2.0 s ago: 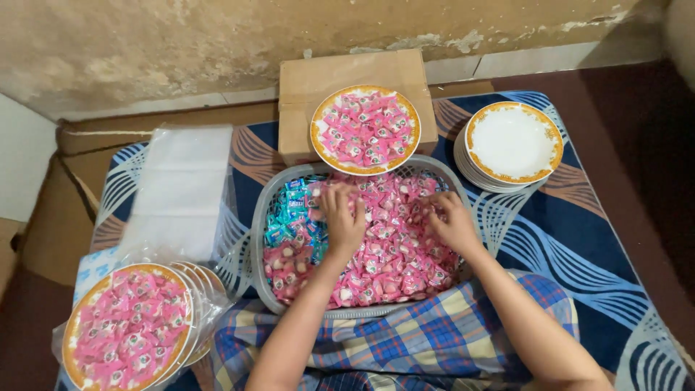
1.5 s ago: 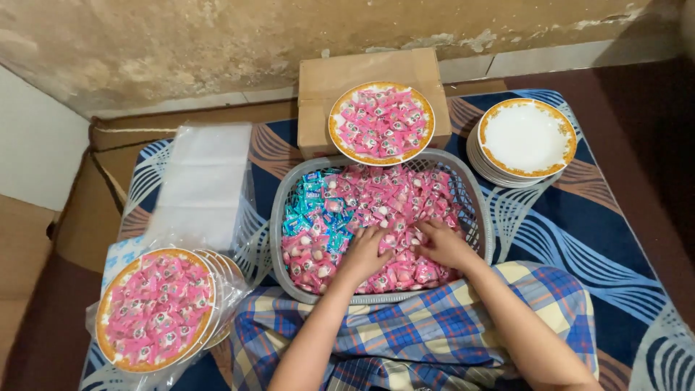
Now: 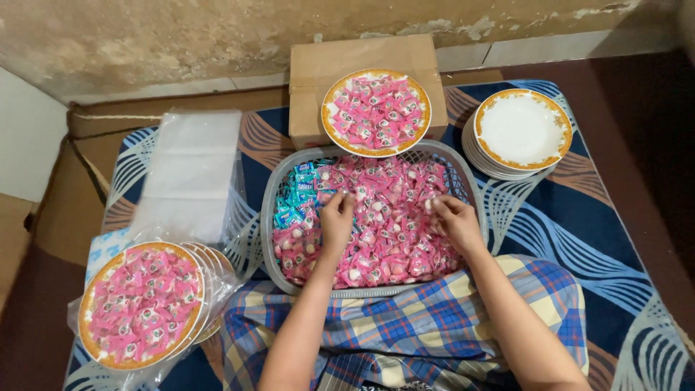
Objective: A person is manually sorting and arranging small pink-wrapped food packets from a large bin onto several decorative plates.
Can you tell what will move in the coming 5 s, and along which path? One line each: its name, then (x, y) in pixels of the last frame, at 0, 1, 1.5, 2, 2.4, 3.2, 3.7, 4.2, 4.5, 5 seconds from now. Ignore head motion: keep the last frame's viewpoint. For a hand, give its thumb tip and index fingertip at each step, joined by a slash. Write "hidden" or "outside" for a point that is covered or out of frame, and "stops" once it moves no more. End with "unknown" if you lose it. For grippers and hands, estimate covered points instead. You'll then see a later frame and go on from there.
pink wrapped candy: (347, 199) (333, 126) hidden hidden hidden hidden hidden hidden hidden hidden
pink wrapped candy: (431, 205) (392, 118) hidden hidden hidden hidden hidden hidden hidden hidden
pink wrapped candy: hidden hidden hidden hidden (363, 207) (355, 203) (344, 193) (357, 115) hidden hidden
pink wrapped candy: hidden hidden hidden hidden (414, 220) (426, 188) (377, 126) (383, 124) hidden hidden
left hand: (352, 197)/(354, 203) (340, 128)/(333, 127) (374, 211)/(369, 196) (373, 227)/(377, 216) (357, 215)/(364, 202) (359, 208)/(357, 198) (343, 196)/(345, 188) (353, 118)/(360, 110) (357, 122)/(359, 108) (379, 211)/(379, 187)
right hand: (435, 202)/(432, 201) (390, 140)/(383, 121) (434, 201)/(435, 192) (410, 238)/(402, 221) (421, 215)/(414, 197) (415, 192)/(422, 177) (380, 131)/(375, 122) (386, 131)/(383, 121) (398, 137)/(393, 129) (420, 221)/(424, 203)

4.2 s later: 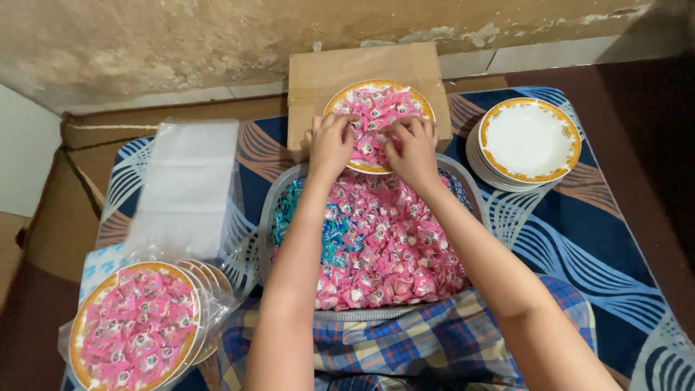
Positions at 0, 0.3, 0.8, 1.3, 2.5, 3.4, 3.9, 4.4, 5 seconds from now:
pink wrapped candy: hidden hidden hidden hidden (333, 203) (327, 158) hidden hidden hidden
pink wrapped candy: hidden hidden hidden hidden (419, 215) (417, 141) hidden hidden hidden
pink wrapped candy: hidden hidden hidden hidden hidden hidden hidden (414, 225) (426, 215)
left hand: (353, 130)/(360, 122) (357, 134)/(359, 120) (381, 226)/(380, 201) (375, 242)/(376, 229) (340, 201)/(338, 197) (334, 156)/(327, 155) (387, 243)/(373, 224) (371, 236)/(371, 220) (361, 220)/(358, 211)
right hand: (386, 143)/(384, 133) (399, 150)/(394, 142) (423, 235)/(427, 216) (408, 253)/(399, 234) (426, 220)/(417, 210) (414, 149)/(415, 136) (413, 240)/(416, 207) (414, 234)/(410, 218) (423, 223)/(420, 197)

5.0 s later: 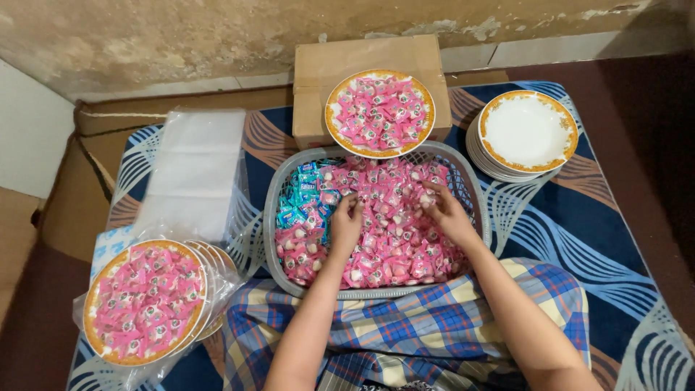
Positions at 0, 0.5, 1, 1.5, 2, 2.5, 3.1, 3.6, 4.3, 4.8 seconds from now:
pink wrapped candy: (357, 202) (353, 203) (323, 161) (339, 116) hidden hidden hidden hidden hidden hidden
pink wrapped candy: (427, 200) (429, 200) (420, 173) (370, 141) hidden hidden hidden hidden hidden hidden
pink wrapped candy: hidden hidden hidden hidden hidden hidden (365, 216) (360, 218) (323, 190) (355, 116)
pink wrapped candy: hidden hidden hidden hidden hidden hidden (423, 220) (426, 219) (387, 143) hidden
left hand: (364, 205)/(362, 196) (363, 206)/(357, 194) (321, 168)/(316, 163) (341, 123)/(341, 115) (335, 142)/(332, 126) (382, 242)/(388, 226) (364, 227)/(365, 206) (360, 223)/(366, 218) (327, 193)/(323, 181) (360, 124)/(356, 108)
right hand: (424, 207)/(422, 183) (431, 203)/(423, 193) (403, 172)/(408, 164) (373, 153)/(372, 152) (419, 165)/(407, 161) (415, 237)/(414, 222) (423, 219)/(417, 211) (421, 220)/(420, 211) (382, 166)/(383, 140) (408, 191)/(405, 166)

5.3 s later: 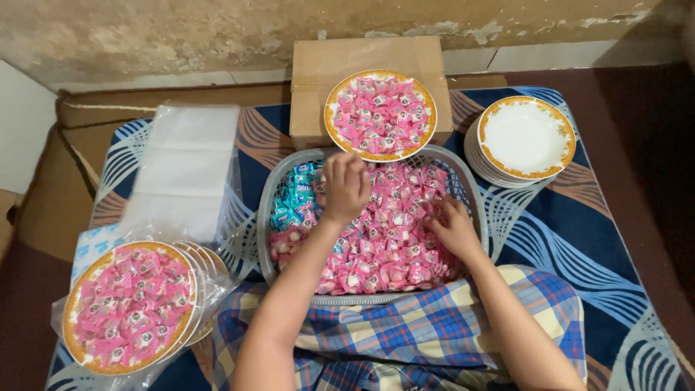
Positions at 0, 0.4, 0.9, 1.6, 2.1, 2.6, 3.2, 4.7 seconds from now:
pink wrapped candy: hidden hidden (358, 215) (350, 210) (335, 202) (349, 124) (345, 114) hidden
pink wrapped candy: hidden hidden (419, 224) (426, 218) (435, 200) (417, 143) hidden hidden
left hand: (367, 170)/(365, 164) (375, 244)/(378, 225) (364, 220)/(365, 211) (355, 214)/(347, 196) (339, 204)/(334, 199) (353, 133)/(353, 120) (343, 132)/(347, 105) (369, 258)/(364, 244)
right hand: (426, 221)/(429, 202) (411, 244)/(401, 225) (418, 234)/(411, 221) (423, 221)/(424, 206) (432, 199)/(430, 192) (411, 152)/(417, 136) (434, 184)/(431, 170) (422, 254)/(420, 240)

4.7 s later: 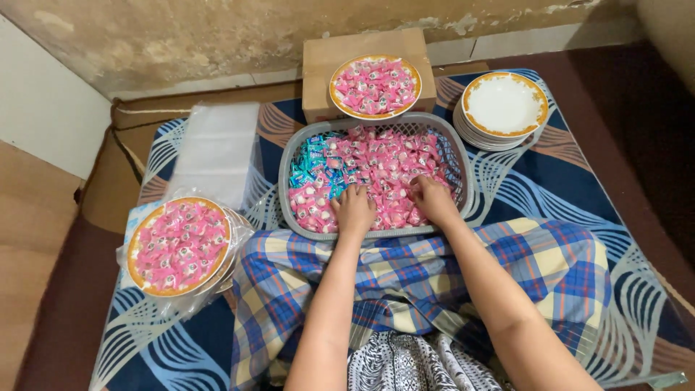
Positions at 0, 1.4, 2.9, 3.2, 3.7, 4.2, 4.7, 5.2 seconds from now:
pink wrapped candy: hidden hidden (407, 126) (382, 90) hidden hidden hidden hidden
left hand: (369, 202)/(365, 191) (381, 178)/(379, 172) (338, 111)/(337, 105) (340, 101)/(338, 92) (356, 146)/(351, 135) (373, 188)/(377, 176) (350, 166)/(351, 154) (350, 174)/(347, 155)
right hand: (414, 196)/(412, 185) (408, 178)/(415, 177) (406, 141)/(406, 121) (381, 108)/(376, 87) (410, 146)/(410, 138) (402, 191)/(398, 179) (408, 169)/(406, 148) (405, 166)/(406, 156)

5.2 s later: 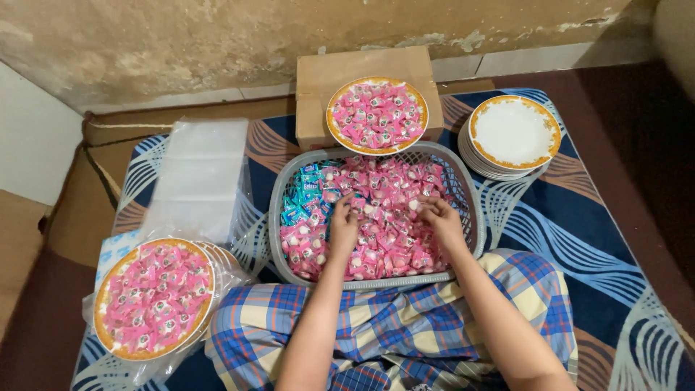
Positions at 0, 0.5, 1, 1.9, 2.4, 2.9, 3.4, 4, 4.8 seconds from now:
gold-rimmed plate of pink candies: (377, 115) (377, 115) (377, 115) (380, 113) (385, 129) (389, 138) (387, 132) (388, 128) (386, 117)
clear plastic bag: hidden hidden hidden (371, 85) (371, 85) (370, 106) (368, 98) (363, 86) (375, 106)
pink wrapped candy: (357, 204) (355, 207) (362, 103) hidden hidden hidden hidden hidden hidden
pink wrapped candy: (418, 206) (425, 145) (401, 126) hidden hidden hidden hidden hidden hidden
left hand: (354, 215)/(351, 194) (362, 206)/(361, 197) (365, 110)/(367, 106) (329, 99)/(329, 93) (334, 125)/(331, 117) (346, 147)/(334, 131) (336, 129)/(335, 131) (339, 133)/(337, 136) (352, 144)/(348, 140)
right hand: (416, 212)/(418, 198) (429, 150)/(431, 140) (404, 138)/(399, 125) (418, 123)/(416, 120) (424, 141)/(427, 131) (429, 152)/(432, 141) (425, 147)/(430, 138) (424, 147)/(432, 137) (412, 141)/(427, 137)

